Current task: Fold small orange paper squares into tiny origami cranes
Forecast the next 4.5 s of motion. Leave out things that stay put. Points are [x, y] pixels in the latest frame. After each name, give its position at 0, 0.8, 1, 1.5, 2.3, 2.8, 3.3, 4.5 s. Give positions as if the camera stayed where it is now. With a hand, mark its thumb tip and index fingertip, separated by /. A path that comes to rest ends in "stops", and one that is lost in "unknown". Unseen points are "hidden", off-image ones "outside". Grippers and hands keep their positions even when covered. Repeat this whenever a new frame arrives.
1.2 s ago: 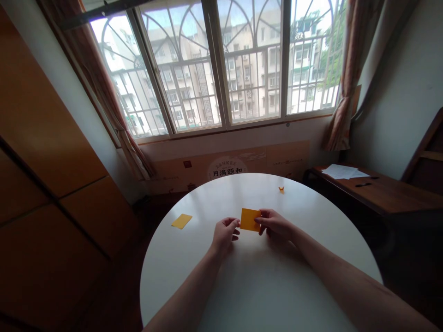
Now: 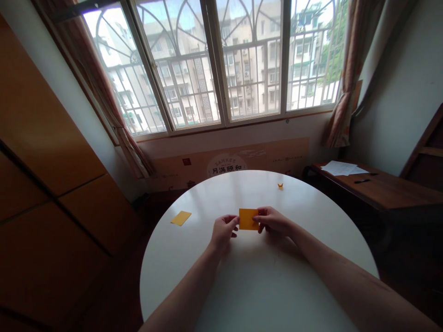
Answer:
orange paper square: [248, 219] [247, 220] [247, 221] [248, 220] [250, 231] [242, 217] [238, 217] [246, 221]
left hand: [240, 216]/[240, 219] [246, 219]/[244, 218] [246, 219]/[244, 219] [245, 218]/[245, 219] [252, 228]/[255, 229] [246, 219]/[245, 219] [241, 217]/[242, 218] [252, 222]/[251, 227]
right hand: [251, 218]/[249, 219] [251, 222]/[249, 217] [251, 222]/[249, 215] [251, 221]/[248, 217] [249, 228]/[244, 221] [251, 210]/[247, 213] [248, 216]/[248, 217] [246, 217]/[246, 220]

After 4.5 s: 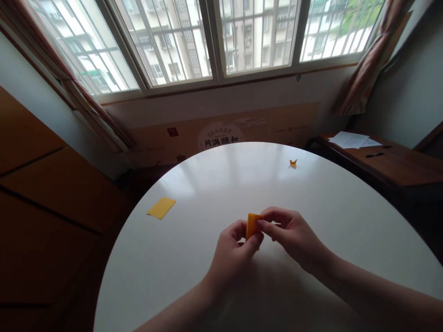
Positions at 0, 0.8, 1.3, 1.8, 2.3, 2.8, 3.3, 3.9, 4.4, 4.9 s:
orange paper square: [254, 227] [255, 245] [256, 265] [256, 250] [258, 242] [264, 250] [261, 250] stops
left hand: [264, 231]/[261, 235] [256, 225]/[256, 234] [263, 240]/[261, 247] [261, 239]/[257, 247] [258, 235]/[257, 242] [261, 237]/[261, 243] [260, 236]/[259, 244] [259, 233]/[258, 239] [258, 234]/[257, 241] [261, 237]/[257, 241]
right hand: [255, 223]/[253, 225] [258, 227]/[253, 234] [261, 247]/[259, 243] [268, 243]/[262, 245] [259, 233]/[259, 234] [257, 243]/[259, 241] [258, 243]/[259, 242] [257, 244]/[256, 239] stops

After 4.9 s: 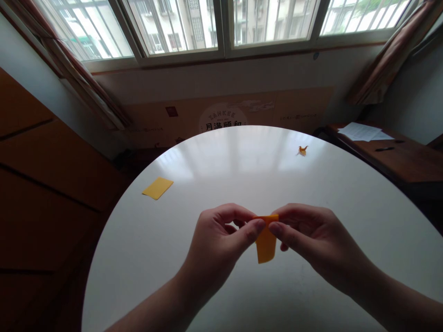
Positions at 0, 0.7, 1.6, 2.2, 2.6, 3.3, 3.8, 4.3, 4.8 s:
orange paper square: [267, 239] [267, 241] [265, 240] [266, 240] [276, 243] [277, 243] [279, 246] stops
left hand: [270, 226]/[265, 230] [269, 225]/[266, 225] [269, 224]/[263, 227] [271, 226]/[265, 228] [271, 227]/[269, 230] [270, 223]/[269, 229] [256, 221]/[266, 221] [261, 225]/[268, 225] [256, 220]/[261, 225]
right hand: [265, 234]/[261, 227] [267, 230]/[260, 224] [266, 231]/[257, 224] [265, 234]/[262, 229] [269, 223]/[272, 234] [268, 224]/[270, 234] [269, 223]/[269, 236] [266, 229]/[268, 239] [268, 227]/[271, 241]

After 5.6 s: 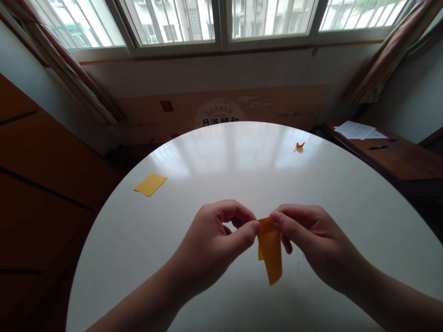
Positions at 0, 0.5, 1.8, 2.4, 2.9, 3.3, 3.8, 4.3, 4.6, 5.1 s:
orange paper square: [270, 249] [266, 236] [246, 212] [258, 236] [266, 232] [262, 236] [264, 241] stops
left hand: [261, 228]/[262, 233] [257, 220]/[254, 226] [236, 194]/[234, 203] [252, 213]/[255, 222] [258, 214]/[255, 218] [263, 220]/[256, 228] [269, 221]/[263, 229] [265, 222]/[262, 233] stops
right hand: [268, 215]/[269, 243] [259, 224]/[255, 225] [261, 217]/[261, 229] [261, 242]/[255, 234] [261, 224]/[262, 230] [262, 225]/[261, 230] [264, 226]/[268, 238] [264, 230]/[265, 239] [264, 232]/[262, 236] [262, 234]/[261, 236]

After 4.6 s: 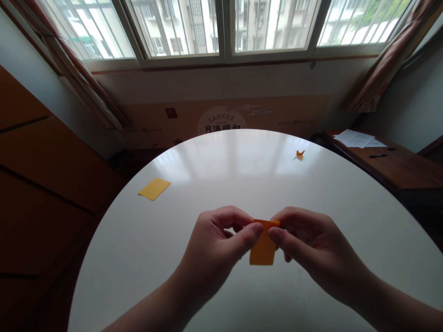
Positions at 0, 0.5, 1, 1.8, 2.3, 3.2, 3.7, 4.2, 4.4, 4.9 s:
right hand: [266, 235]/[264, 239] [264, 238]/[263, 239] [265, 238]/[262, 238] [262, 244]/[264, 233] [263, 243]/[267, 235] [265, 234]/[268, 230] stops

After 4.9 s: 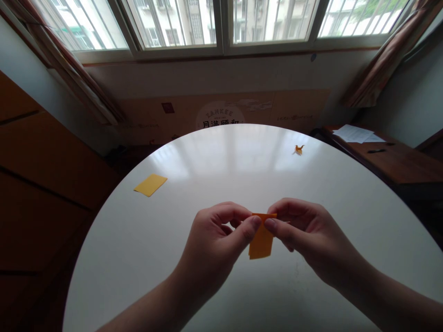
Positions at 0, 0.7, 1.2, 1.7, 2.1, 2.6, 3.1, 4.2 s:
orange paper square: [262, 236] [261, 239] [260, 231] [262, 230] [264, 241] [250, 226] [241, 212] [262, 236]
left hand: [264, 219]/[263, 230] [263, 219]/[263, 230] [260, 213]/[258, 222] [262, 216]/[258, 224] [264, 223]/[263, 230] [250, 207]/[248, 214] [231, 191]/[227, 196] [262, 217]/[259, 232]
right hand: [261, 232]/[265, 226] [268, 222]/[269, 230] [277, 211]/[265, 208] [265, 216]/[266, 220] [259, 228]/[259, 233] [258, 229]/[259, 237] [265, 218]/[257, 210] [267, 216]/[276, 234]

